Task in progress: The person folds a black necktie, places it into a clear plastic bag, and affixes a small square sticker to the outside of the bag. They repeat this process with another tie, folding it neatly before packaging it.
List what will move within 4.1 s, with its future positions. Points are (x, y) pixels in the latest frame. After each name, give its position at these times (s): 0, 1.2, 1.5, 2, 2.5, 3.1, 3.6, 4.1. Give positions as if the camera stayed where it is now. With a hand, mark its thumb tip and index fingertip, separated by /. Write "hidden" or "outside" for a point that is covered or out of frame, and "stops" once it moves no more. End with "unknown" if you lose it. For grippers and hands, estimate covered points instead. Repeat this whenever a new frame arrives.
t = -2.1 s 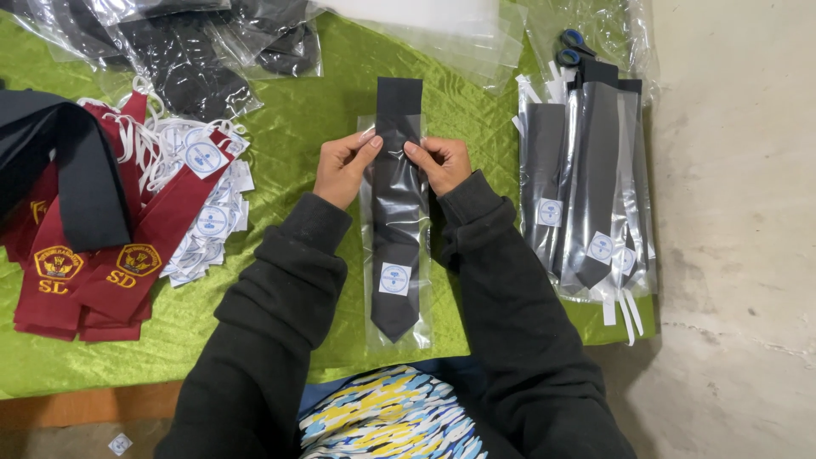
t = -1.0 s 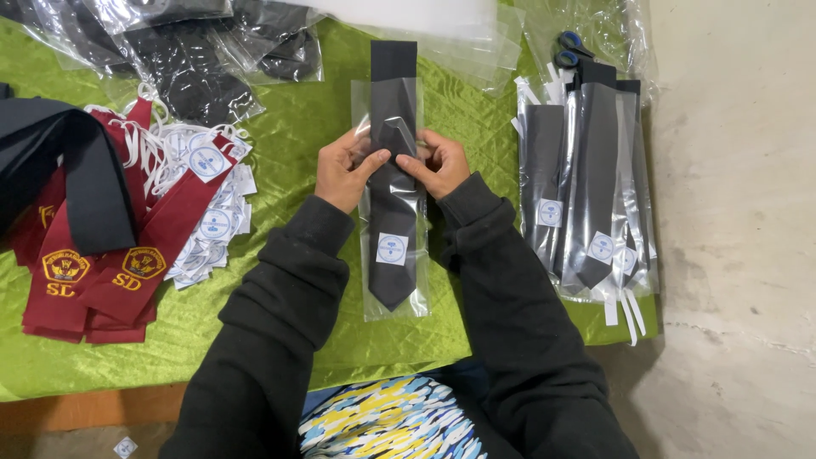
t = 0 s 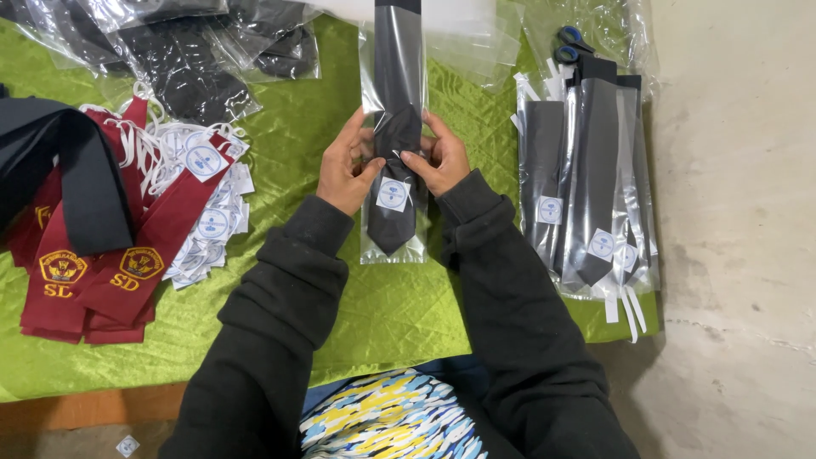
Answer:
black necktie in clear bag with sticker: (395, 128) (392, 124) (402, 121) (395, 127) (395, 118) (411, 127) (611, 139) (618, 181)
left hand: (378, 160)/(363, 106) (381, 166)/(357, 94) (387, 160)/(349, 86) (390, 159)/(366, 110) (388, 161)/(365, 109) (393, 156)/(368, 112) (362, 131)/(352, 108) (365, 134)/(359, 114)
right hand: (403, 153)/(416, 109) (399, 163)/(417, 104) (406, 157)/(428, 99) (408, 148)/(429, 94) (406, 153)/(425, 100) (422, 146)/(438, 90) (637, 137)/(674, 73) (630, 202)/(666, 150)

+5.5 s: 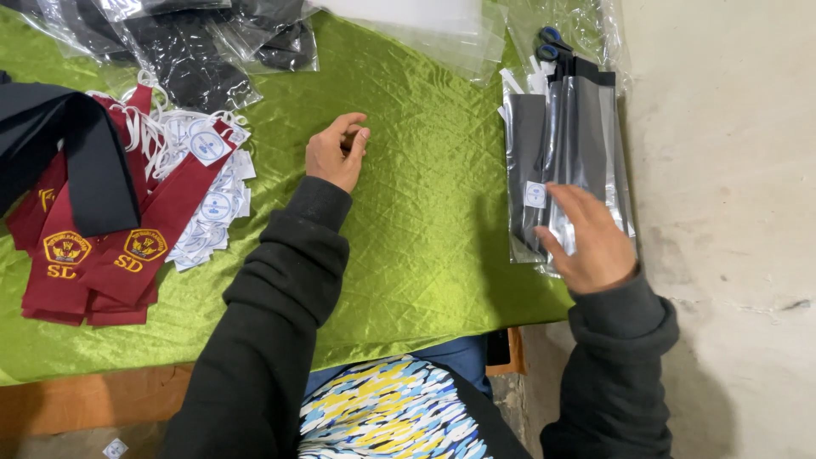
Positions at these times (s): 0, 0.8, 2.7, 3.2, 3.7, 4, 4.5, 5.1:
black necktie: (69, 115) (69, 115) hidden (341, 118) (360, 135) (359, 134) (349, 130) (365, 150)
left hand: (362, 129)/(361, 120) (366, 134)/(367, 140) unknown
right hand: (538, 227)/(547, 190) (452, 116)/(445, 116) (458, 119)/(450, 121) (448, 118)/(442, 118) (439, 131)/(417, 126) (399, 172)/(403, 136) (424, 165)/(426, 137) (414, 179)/(404, 165)

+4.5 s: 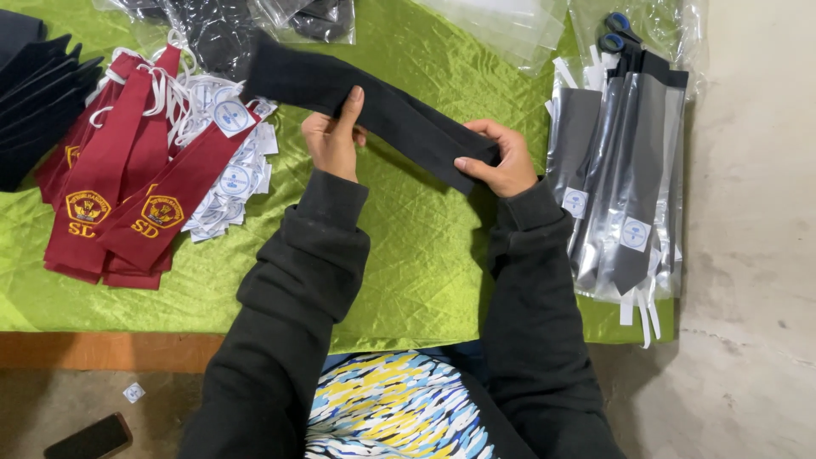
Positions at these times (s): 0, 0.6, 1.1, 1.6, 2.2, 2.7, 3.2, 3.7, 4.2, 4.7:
black necktie: (376, 112) (390, 136) (415, 150) (424, 155) (435, 160) (420, 154) (416, 151) (422, 152) (431, 129) (439, 191)
left hand: (361, 98)/(360, 102) (374, 101)/(376, 113) (396, 118)/(410, 94) (424, 146)/(410, 89) (422, 145)/(413, 103) (395, 127)/(399, 96) (411, 138)/(389, 92) (420, 144)/(411, 100) (415, 153)/(416, 130) (428, 167)/(448, 120)
right hand: (452, 158)/(457, 127) (440, 172)/(430, 155) (435, 157)/(426, 137) (438, 147)/(436, 164) (457, 133)/(450, 124) (438, 150)/(440, 125) (425, 167)/(440, 114) (428, 166)/(434, 122) (441, 156)/(436, 146) (448, 140)/(448, 113)

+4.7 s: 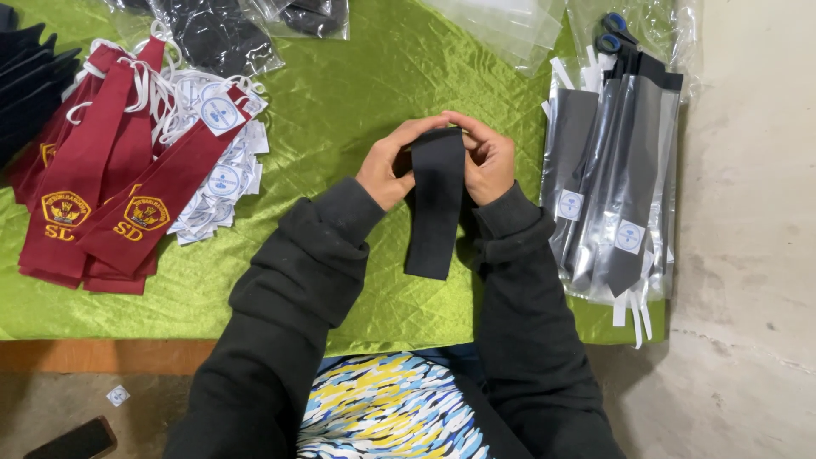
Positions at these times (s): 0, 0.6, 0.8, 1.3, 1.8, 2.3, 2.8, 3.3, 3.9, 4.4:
black necktie: (436, 191) (410, 189) (412, 182) (420, 156) (409, 176) (406, 178) (437, 204) (425, 230) (425, 212) (431, 202)
left hand: (425, 166)/(447, 119) (416, 137)/(406, 96) (401, 126)/(414, 120) (428, 157)/(427, 153) (375, 106)/(380, 89) (341, 93)/(385, 89) (393, 145)/(408, 91) (426, 156)/(435, 150) (404, 126)/(396, 165) (415, 139)/(406, 110)
right hand: (447, 139)/(446, 111) (415, 183)/(438, 195) (412, 177)/(433, 182) (438, 145)/(433, 144) (420, 173)/(415, 166) (421, 192)/(396, 163) (453, 162)/(457, 149) (442, 155)/(447, 140) (443, 164)/(436, 114) (480, 128)/(468, 90)

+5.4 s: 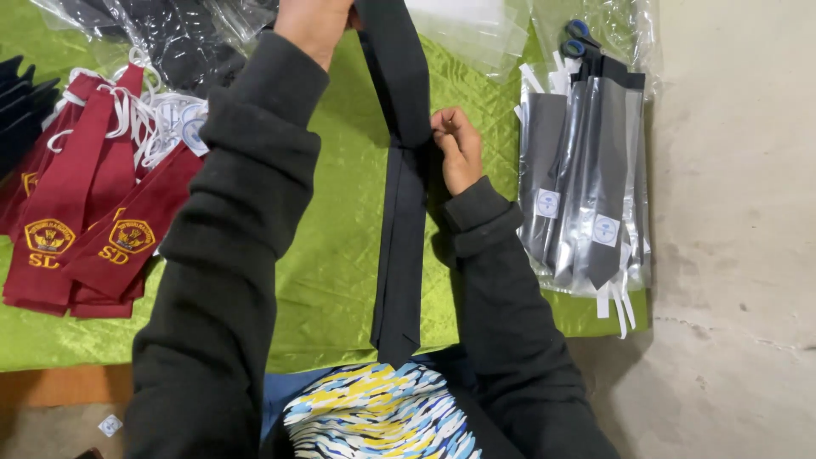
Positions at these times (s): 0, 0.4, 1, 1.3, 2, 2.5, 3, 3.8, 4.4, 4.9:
black necktie: (408, 159) (413, 158) (411, 156) (408, 161) (408, 167) (410, 171) (411, 177) (412, 168) (377, 186) (372, 189)
right hand: (440, 128)/(431, 123) (420, 122)/(432, 98) (418, 124)/(429, 106) (419, 130)/(416, 105) (398, 141)/(415, 103) (406, 147)/(407, 122) (407, 139)/(405, 107) (429, 145)/(421, 134) (310, 360)/(298, 312) (312, 333)/(288, 295)

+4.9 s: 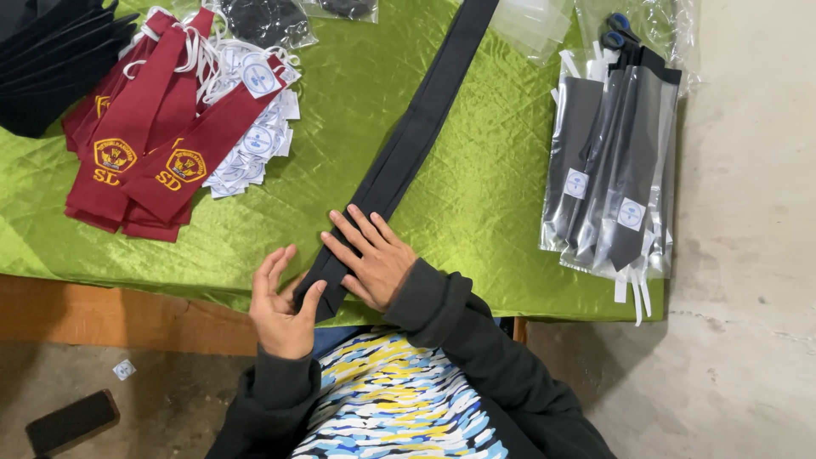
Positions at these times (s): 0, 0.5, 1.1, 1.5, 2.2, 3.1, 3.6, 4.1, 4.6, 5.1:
black necktie: (408, 143) (402, 150) (405, 140) (392, 150) (372, 144) (454, 178) (438, 211) (327, 223) (323, 213) (325, 209)
left hand: (321, 283)/(282, 253) (313, 289)/(289, 262) (306, 286)/(289, 266) (244, 268)/(224, 244) (294, 280)/(276, 250) (414, 263)/(395, 264) (426, 313)/(432, 310) (210, 333)/(205, 302) (196, 336)/(193, 300) (194, 330)/(190, 303)
right hand: (336, 275)/(319, 234) (374, 244)/(362, 196) (369, 226)/(354, 183) (388, 188)/(388, 148) (356, 247)/(351, 187) (479, 146)/(468, 157) (480, 137)/(476, 151) (460, 120)/(473, 151) (468, 114)/(473, 104) (443, 124)/(467, 87)

